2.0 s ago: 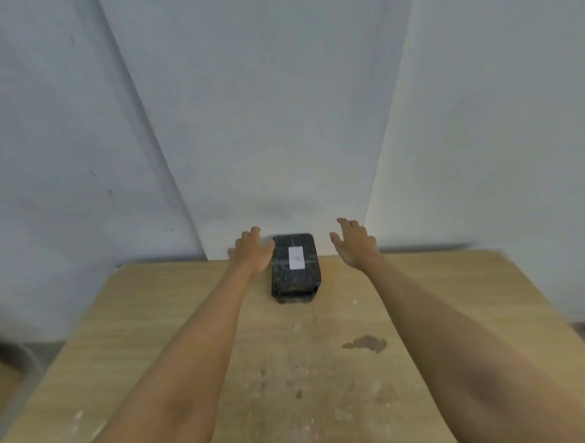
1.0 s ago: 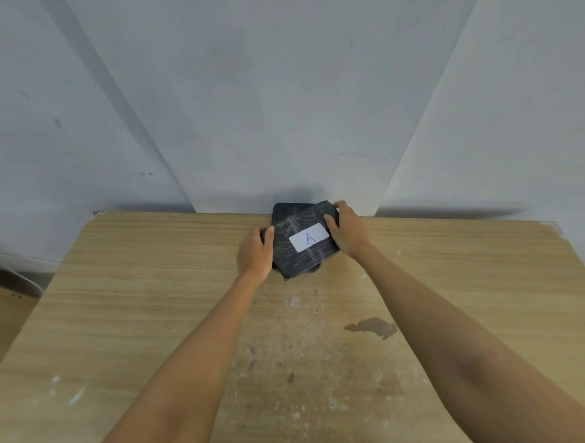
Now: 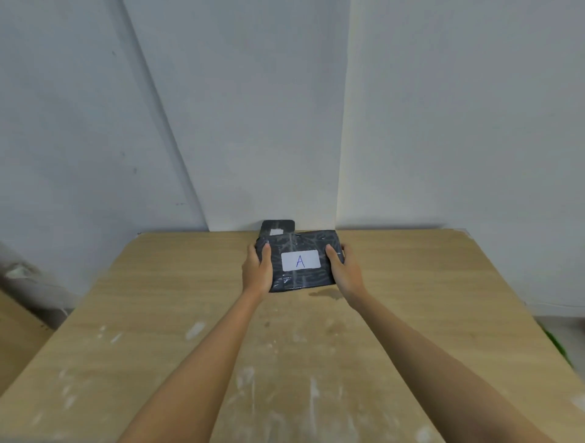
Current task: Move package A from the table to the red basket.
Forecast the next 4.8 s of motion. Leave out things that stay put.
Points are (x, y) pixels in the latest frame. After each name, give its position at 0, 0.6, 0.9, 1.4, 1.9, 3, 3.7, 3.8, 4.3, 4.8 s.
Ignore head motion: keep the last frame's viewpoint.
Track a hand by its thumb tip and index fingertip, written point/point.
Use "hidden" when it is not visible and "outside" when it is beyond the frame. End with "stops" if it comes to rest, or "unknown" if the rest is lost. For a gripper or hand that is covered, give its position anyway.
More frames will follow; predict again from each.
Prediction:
black package labeled A: (301, 261) (495, 364) outside outside outside outside outside outside outside outside
left hand: (267, 246)/(267, 250) (441, 322)/(426, 306) outside/(574, 309) outside outside outside outside outside outside outside
right hand: (329, 247)/(329, 249) (543, 354)/(535, 351) outside outside outside outside outside outside outside outside

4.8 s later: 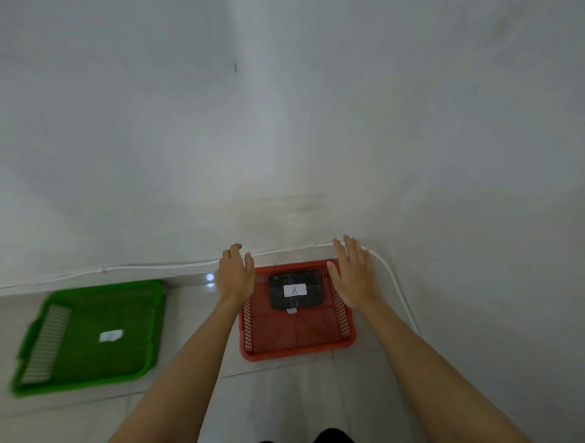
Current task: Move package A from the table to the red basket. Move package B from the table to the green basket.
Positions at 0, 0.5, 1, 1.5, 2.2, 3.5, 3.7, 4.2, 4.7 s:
left hand: (246, 253)/(238, 246) outside unknown
right hand: (332, 260)/(338, 239) outside unknown

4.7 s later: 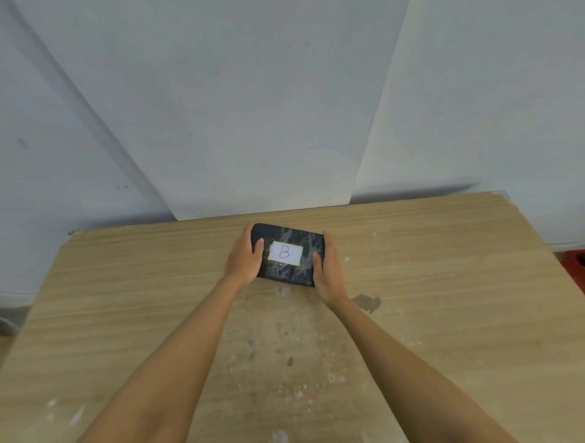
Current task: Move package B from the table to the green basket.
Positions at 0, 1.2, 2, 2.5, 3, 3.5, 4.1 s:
black package labeled B: (288, 255) outside outside outside (577, 257) (501, 273) (490, 276)
left hand: (261, 238)/(253, 221) outside/(554, 359) outside outside (566, 252)/(552, 244) (494, 268)/(484, 262) (483, 272)/(472, 273)
right hand: (317, 252)/(329, 233) outside outside outside outside (529, 278)/(524, 269) (528, 279)/(524, 271)

